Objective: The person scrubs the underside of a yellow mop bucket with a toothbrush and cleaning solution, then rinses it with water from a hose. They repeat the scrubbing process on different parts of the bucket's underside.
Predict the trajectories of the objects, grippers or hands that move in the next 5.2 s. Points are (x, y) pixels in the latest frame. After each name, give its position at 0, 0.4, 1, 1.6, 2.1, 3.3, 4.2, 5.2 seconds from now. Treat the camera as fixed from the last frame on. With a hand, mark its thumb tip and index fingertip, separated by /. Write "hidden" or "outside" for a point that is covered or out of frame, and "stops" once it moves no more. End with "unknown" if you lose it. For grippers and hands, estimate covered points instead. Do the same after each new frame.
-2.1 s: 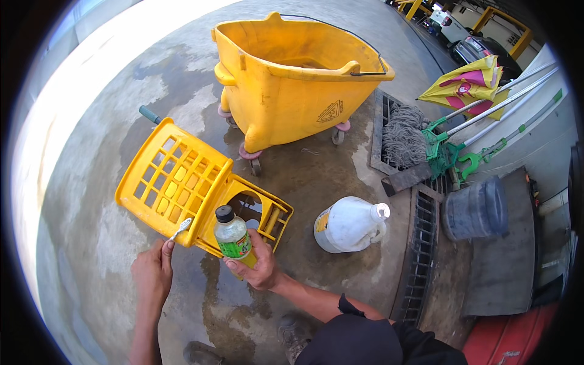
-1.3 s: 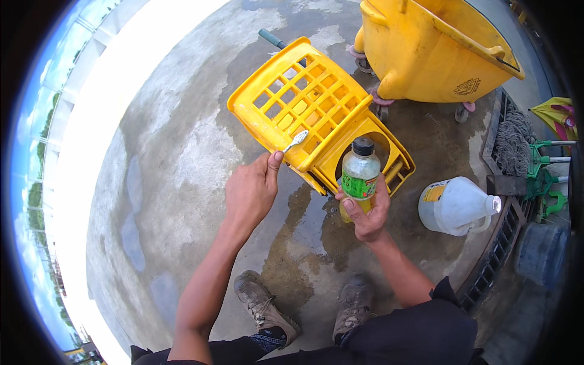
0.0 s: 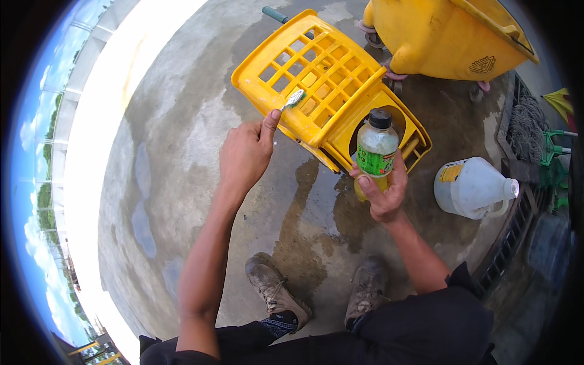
yellow mop wringer: (332, 96) (332, 96) (332, 96) (332, 96) (332, 96) (332, 96) (324, 103) (296, 129)
white and teal toothbrush: (279, 111) (310, 148) (320, 139) (355, 174) (374, 193) (388, 175) (391, 198) (429, 160)
small green-labelled bottle of yellow cleaner: (376, 156) (376, 151) (403, 144) (408, 152) (418, 179) (432, 218) (435, 222) (435, 222)
left hand: (280, 114)/(264, 150) (310, 151)/(294, 180) (318, 142)/(303, 170) (356, 176)/(334, 195) (374, 194)/(349, 205) (395, 178)/(378, 187) (283, 25)/(263, 18) (207, 62)/(220, 70)
right hand: (360, 174)/(371, 151) (361, 172)/(369, 146) (421, 163)/(412, 125) (436, 169)/(419, 136) (441, 202)/(431, 164) (421, 221)/(442, 202) (389, 208)/(385, 208) (420, 164)/(404, 160)

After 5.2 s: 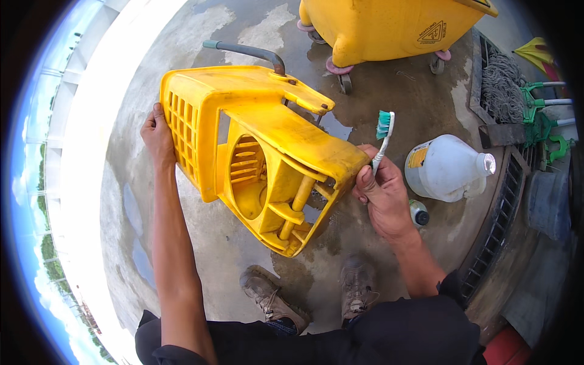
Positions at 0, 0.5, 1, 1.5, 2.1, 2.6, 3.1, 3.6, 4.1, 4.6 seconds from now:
yellow mop wringer: (255, 146) (270, 125) (255, 166) (253, 172) (272, 148) (282, 158) (291, 157) (277, 171) stops
white and teal toothbrush: (378, 157) (363, 204) (294, 290) (312, 251) (350, 194) (356, 181) (369, 208) (435, 182) (430, 210) (381, 213)
small green-labelled bottle of yellow cleaner: (415, 213) (415, 213) (415, 213) (415, 213) (415, 213) (415, 213) (415, 213) (415, 213) (420, 222) (272, 256)
left hand: (158, 104)/(173, 107) (178, 122)/(197, 111) (174, 114)/(180, 109) (217, 55)/(228, 62) (120, 117)/(133, 135) (181, 118)/(193, 116) (181, 130)/(185, 126) (385, 223)/(385, 197) (423, 242)/(433, 214) (285, 280)/(284, 239)
right hand: (365, 165)/(353, 161) (307, 190)/(333, 174) (273, 258)/(287, 263) (289, 257)/(293, 239) (349, 166)/(332, 169) (333, 169)/(323, 181) (350, 211)/(347, 209) (431, 206)/(428, 176) (453, 226)/(451, 210) (391, 211)/(390, 194)

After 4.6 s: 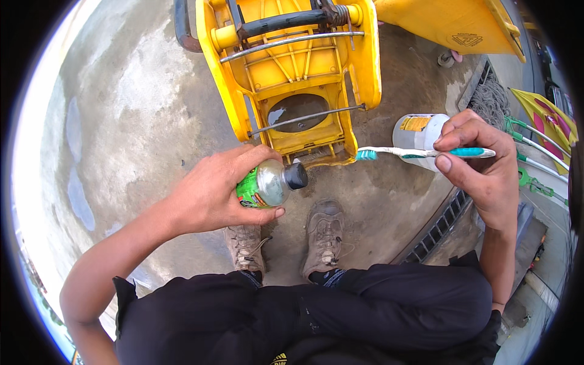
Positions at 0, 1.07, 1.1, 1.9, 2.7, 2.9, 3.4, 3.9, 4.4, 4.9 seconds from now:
white and teal toothbrush: (429, 153) (352, 158) (355, 162) (369, 146) (366, 166) (362, 166) (357, 174) (354, 172) (365, 176) (358, 175)
small green-labelled bottle of yellow cleaner: (258, 186) (314, 172) (314, 174) (333, 162) (303, 165) (304, 173) (304, 179) (302, 182) stops
left hand: (274, 218)/(278, 165) (312, 193)/(314, 152) (313, 193)/(315, 152) (330, 180)/(327, 139) (295, 181)/(303, 142) (293, 191)/(305, 152) (298, 197)/(306, 157) (298, 200)/(306, 157) (299, 200)/(306, 157) (296, 200)/(301, 156)
right hand: (441, 154)/(442, 139) (365, 172)/(369, 165) (364, 172)/(368, 165) (374, 162)/(376, 154) (363, 178)/(368, 167) (357, 182)/(362, 169) (354, 195)/(359, 181) (352, 200)/(360, 187) (355, 199)/(362, 185) (350, 196)/(356, 183)

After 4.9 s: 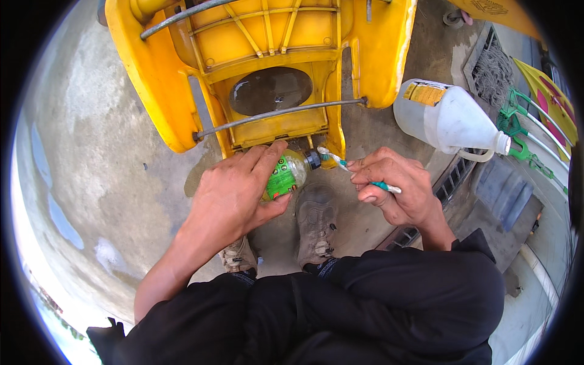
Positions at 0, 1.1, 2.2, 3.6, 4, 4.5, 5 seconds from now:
white and teal toothbrush: (359, 171) (351, 188) (360, 199) (371, 158) (362, 152) (371, 166) (326, 184)
small green-labelled bottle of yellow cleaner: (281, 174) (259, 195) (277, 178) (267, 169) (262, 173) (249, 182) (251, 175)
left hand: (282, 199)/(282, 144) (256, 220)/(275, 159) (266, 200)/(291, 150) (243, 190)/(291, 144) (236, 191)/(290, 150) (233, 206)/(270, 155) (239, 199)/(270, 146)
right hand: (350, 201)/(357, 181) (343, 221)/(350, 198) (353, 219)/(357, 204) (407, 139)/(377, 146) (403, 129)/(376, 140) (393, 157)/(375, 160) (317, 210)/(325, 197)

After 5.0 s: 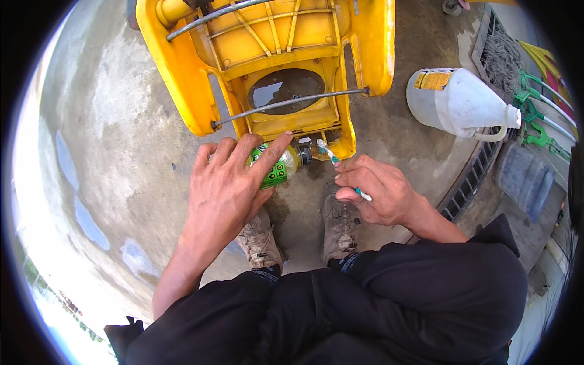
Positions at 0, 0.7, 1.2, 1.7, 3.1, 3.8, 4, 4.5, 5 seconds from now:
white and teal toothbrush: (343, 170) (354, 165) (366, 167) (355, 158) (350, 157) (353, 151) (360, 160) (352, 180) (416, 166)
small green-labelled bottle of yellow cleaner: (272, 164) (286, 158) (285, 162) (300, 165) (201, 156) (197, 155) stops
left hand: (261, 189)/(288, 135) (275, 183)/(301, 129) (277, 185)/(299, 133) (294, 185)/(314, 137) (222, 157)/(191, 138) (193, 158)/(165, 130) (143, 126)/(126, 95) outside (239, 19)/outside
right hand: (336, 196)/(343, 183) (344, 186)/(351, 173) (356, 193)/(364, 177) (360, 186)/(366, 174) (338, 179)/(348, 169) (350, 163)/(359, 158) (358, 178)/(367, 172) (350, 204)/(356, 196) (441, 193)/(427, 150)

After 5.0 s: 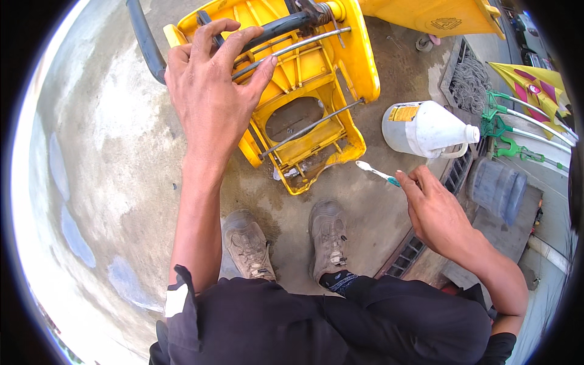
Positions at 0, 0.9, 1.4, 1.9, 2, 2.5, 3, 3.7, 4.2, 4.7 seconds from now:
yellow mop wringer: (283, 87) (268, 83) (376, 67) (368, 47) (394, 60) (407, 78) (374, 73) (302, 88) (273, 91) (287, 85)
white and teal toothbrush: (393, 181) (341, 169) (367, 146) (341, 135) (317, 138) hidden hidden hidden (296, 140) hidden
left hand: (267, 61)/(255, 37) outside/(146, 21) unknown
right hand: (415, 200)/(401, 167) (346, 194)/(344, 164) (365, 170)/(364, 149) (343, 152)/(345, 136) (318, 162)/(319, 136) (305, 153)/(326, 128) (310, 161)/(327, 129) (299, 182)/(308, 144) (293, 171)/(303, 142) (290, 156)/(302, 127)

